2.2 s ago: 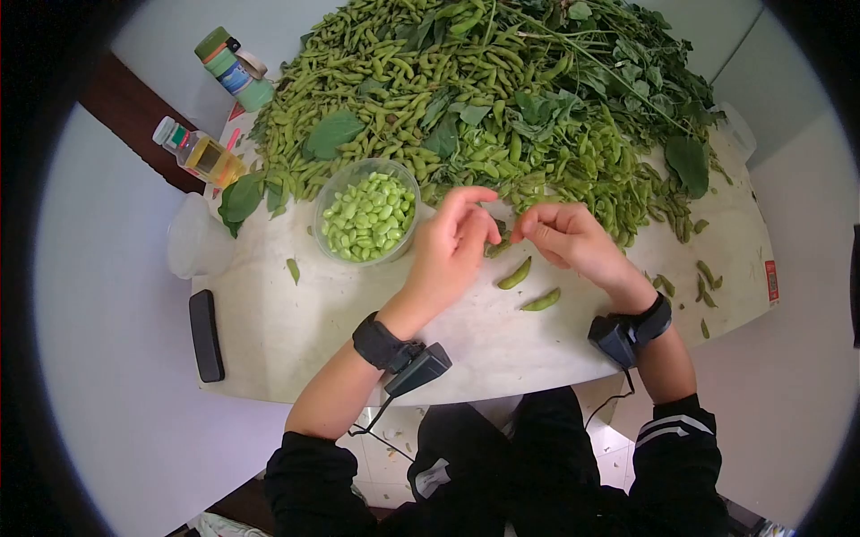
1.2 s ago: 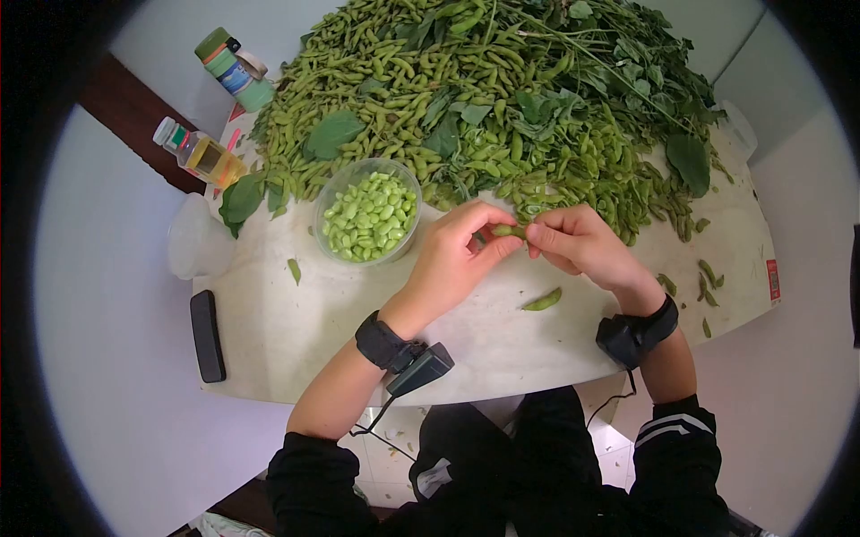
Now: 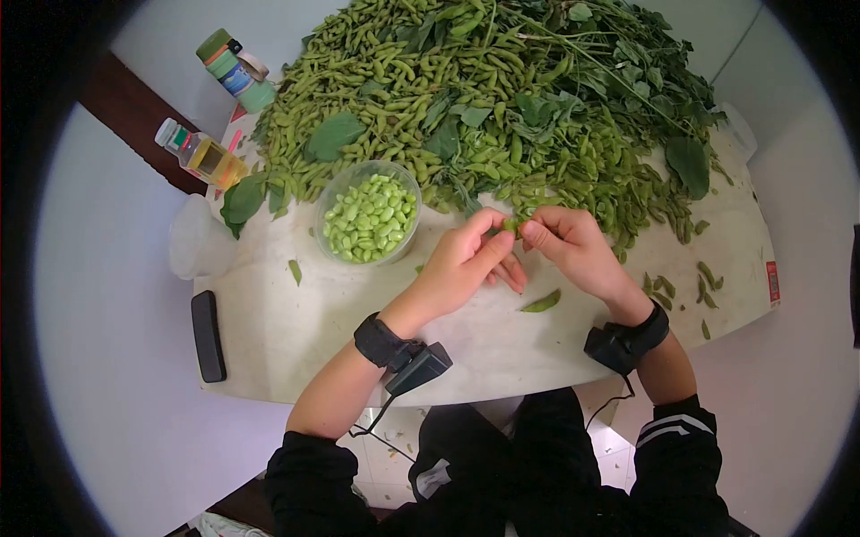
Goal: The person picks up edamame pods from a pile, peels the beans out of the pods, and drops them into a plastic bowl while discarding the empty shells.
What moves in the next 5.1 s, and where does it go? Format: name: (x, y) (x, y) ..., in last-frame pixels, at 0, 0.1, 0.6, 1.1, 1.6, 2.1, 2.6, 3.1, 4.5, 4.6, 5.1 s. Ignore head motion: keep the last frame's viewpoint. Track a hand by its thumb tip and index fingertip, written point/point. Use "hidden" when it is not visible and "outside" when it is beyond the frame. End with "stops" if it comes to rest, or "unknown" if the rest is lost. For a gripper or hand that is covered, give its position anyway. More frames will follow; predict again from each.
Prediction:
green edamame pod: (512, 226) (511, 230) (499, 212) (517, 228) (514, 245) (512, 241) (522, 232) (517, 235) (508, 253) (509, 256) (500, 270)
left hand: (508, 236)/(514, 238) (505, 233)/(511, 243) (495, 216)/(504, 219) (510, 232)/(506, 226) (506, 238)/(503, 246) (503, 227)/(510, 245) (512, 232)/(521, 237) (508, 236)/(523, 242) (509, 235)/(517, 250) (512, 238)/(520, 252) (505, 253)/(511, 271)
right hand: (522, 233)/(530, 249) (520, 239)/(527, 253) (534, 220)/(538, 240) (528, 217)/(532, 249) (526, 228)/(529, 258) (528, 230)/(531, 250) (536, 222)/(532, 219) (522, 242)/(532, 227) (526, 244)/(527, 231) (529, 246)/(531, 235) (529, 275)/(531, 267)

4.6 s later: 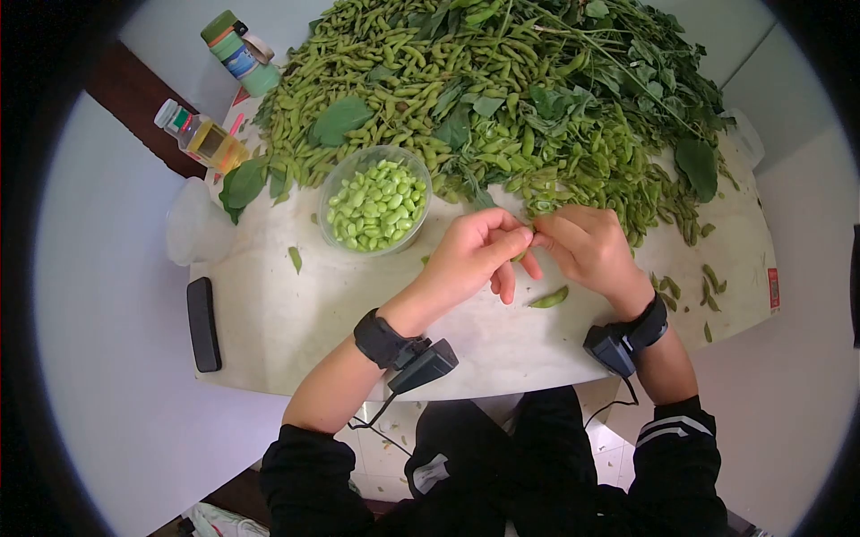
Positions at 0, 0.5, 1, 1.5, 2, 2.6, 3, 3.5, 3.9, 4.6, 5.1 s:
green edamame pod: (521, 250) (511, 263) (530, 226) (529, 223) (518, 213) (518, 226) (514, 220) (528, 217) (530, 219) (530, 237) (531, 248)
left hand: (526, 231)/(532, 246) (517, 246)/(521, 265) (526, 231)/(529, 237) (530, 235)/(526, 234) (508, 208)/(509, 208) (510, 206)/(512, 213) (519, 216)/(515, 210) (522, 237)/(526, 205) (518, 241)/(535, 200) (520, 257)/(531, 224) (519, 250)/(539, 228)
right hand: (541, 240)/(544, 229) (539, 270)/(542, 262) (552, 215)/(548, 234) (540, 215)/(540, 234) (534, 218)/(533, 214) (530, 236)/(529, 227) (533, 237)/(529, 229) (529, 246)/(536, 238) (534, 237)/(533, 236) (534, 252)/(524, 248) (536, 256)/(524, 256)

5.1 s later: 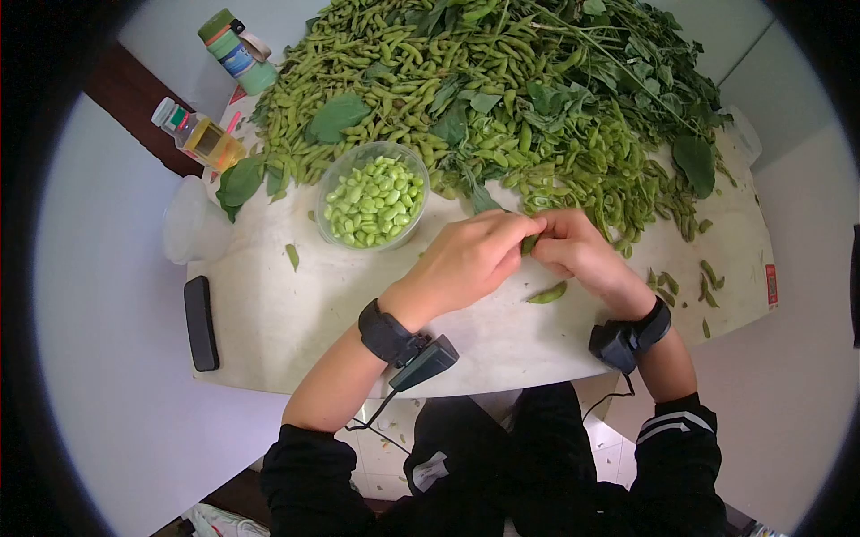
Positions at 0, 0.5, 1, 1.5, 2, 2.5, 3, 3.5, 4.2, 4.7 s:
green edamame pod: (529, 243) (526, 215) (519, 224) (521, 235) (521, 241) (520, 233) (520, 211) (524, 215) (519, 226) (515, 220)
left hand: (517, 245)/(537, 223) (517, 232)/(530, 198) (521, 239)/(521, 216) (521, 256)/(526, 228) (525, 268)/(522, 228) (522, 254)/(519, 222) (517, 232)/(526, 200) (518, 231)/(536, 193) (508, 239)/(533, 202) (499, 229)/(526, 203)
right hand: (534, 251)/(522, 251) (540, 234)/(533, 235) (531, 254)/(531, 247) (527, 261)/(535, 259) (529, 268)/(531, 265) (531, 259)/(532, 261) (522, 232)/(523, 236) (526, 230)/(530, 238) (528, 235)/(527, 250) (533, 230)/(528, 242)

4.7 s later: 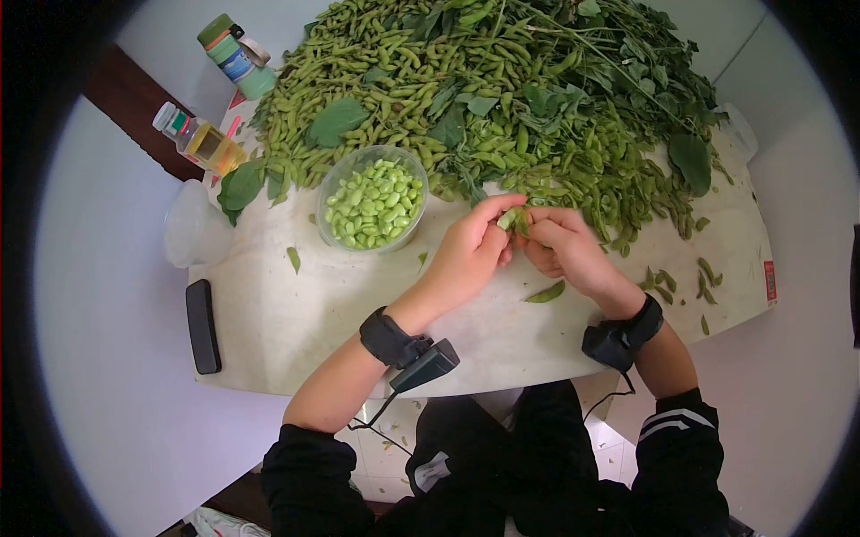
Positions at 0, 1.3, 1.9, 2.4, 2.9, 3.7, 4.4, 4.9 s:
shelled green bean: hidden hidden (531, 213) (531, 253) (530, 293) (530, 293) (555, 254) hidden
handful of shelled beans: hidden hidden hidden hidden hidden hidden (573, 259) (569, 240)
left hand: (498, 230)/(524, 204) (508, 229)/(518, 213) (510, 231)/(519, 230) (505, 227)/(512, 227) (509, 222)/(513, 226) (505, 217)/(515, 220) (505, 217)/(512, 221) (511, 235)/(513, 237)
right hand: (531, 230)/(526, 242) (522, 221)/(529, 220) (530, 220)/(521, 204) (547, 200)/(543, 234) (537, 211)/(527, 216) (544, 277)/(548, 274) (553, 244)/(546, 262) (530, 212)/(548, 232)

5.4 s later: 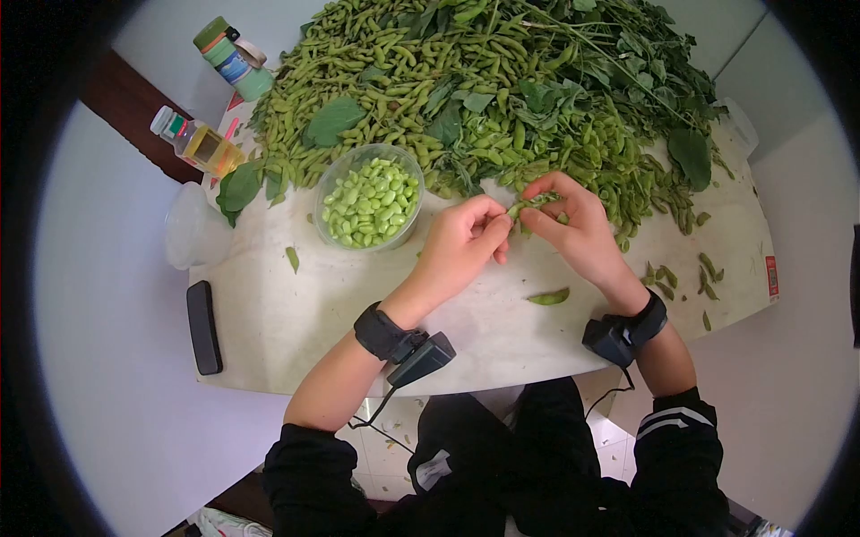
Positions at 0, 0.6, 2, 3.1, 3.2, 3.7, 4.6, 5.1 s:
green edamame pod: (531, 204) (511, 215) (515, 215) (525, 222) (525, 222) (520, 212) (528, 213) (511, 208)
handful of shelled beans: (563, 219) (555, 224) hidden (544, 232) (545, 232) (547, 234) (557, 224) (563, 219)
left hand: (508, 220)/(508, 228) (503, 225)/(497, 233) (514, 225)/(507, 234) (516, 225)/(517, 237) (516, 225)/(517, 237) (512, 220)/(511, 229) (509, 221)/(511, 227) (499, 205)/(497, 200)
right hand: (528, 214)/(530, 200) (520, 220)/(523, 213) (523, 214)/(515, 219) (532, 204)/(519, 218) (532, 205)/(521, 220) (528, 197)/(525, 231) (523, 218)/(525, 230) (557, 174)/(539, 209)

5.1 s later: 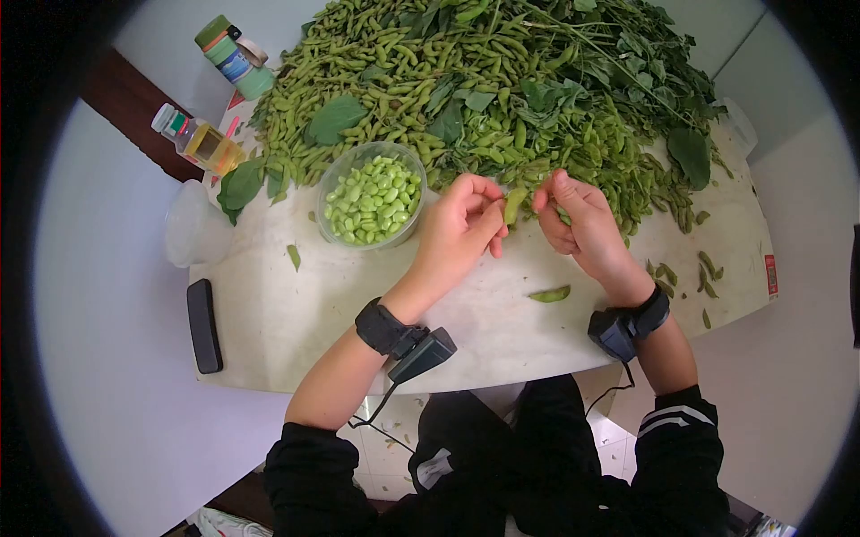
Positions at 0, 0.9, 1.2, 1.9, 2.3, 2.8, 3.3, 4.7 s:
green edamame pod: (513, 205) (538, 212) hidden hidden hidden hidden hidden hidden
curved green edamame pod: (550, 294) (550, 294) (550, 294) (554, 271) (532, 242) (532, 235) (522, 235) (510, 261)
handful of shelled beans: (564, 216) hidden hidden hidden (578, 214) (586, 226) hidden hidden
left hand: (501, 202)/(499, 197) (493, 194)/(505, 205) (525, 262)/(531, 255) (529, 293)/(544, 283) (518, 266)/(540, 256) (520, 249)/(533, 233) (526, 246)/(523, 207) (515, 252)/(519, 261)
right hand: (558, 172)/(540, 206) (541, 219)/(542, 210) (560, 184)/(563, 172) (568, 173)/(553, 152) (572, 186)/(554, 159) (561, 188)/(550, 194) (527, 217)/(529, 226) (518, 245)/(529, 270)

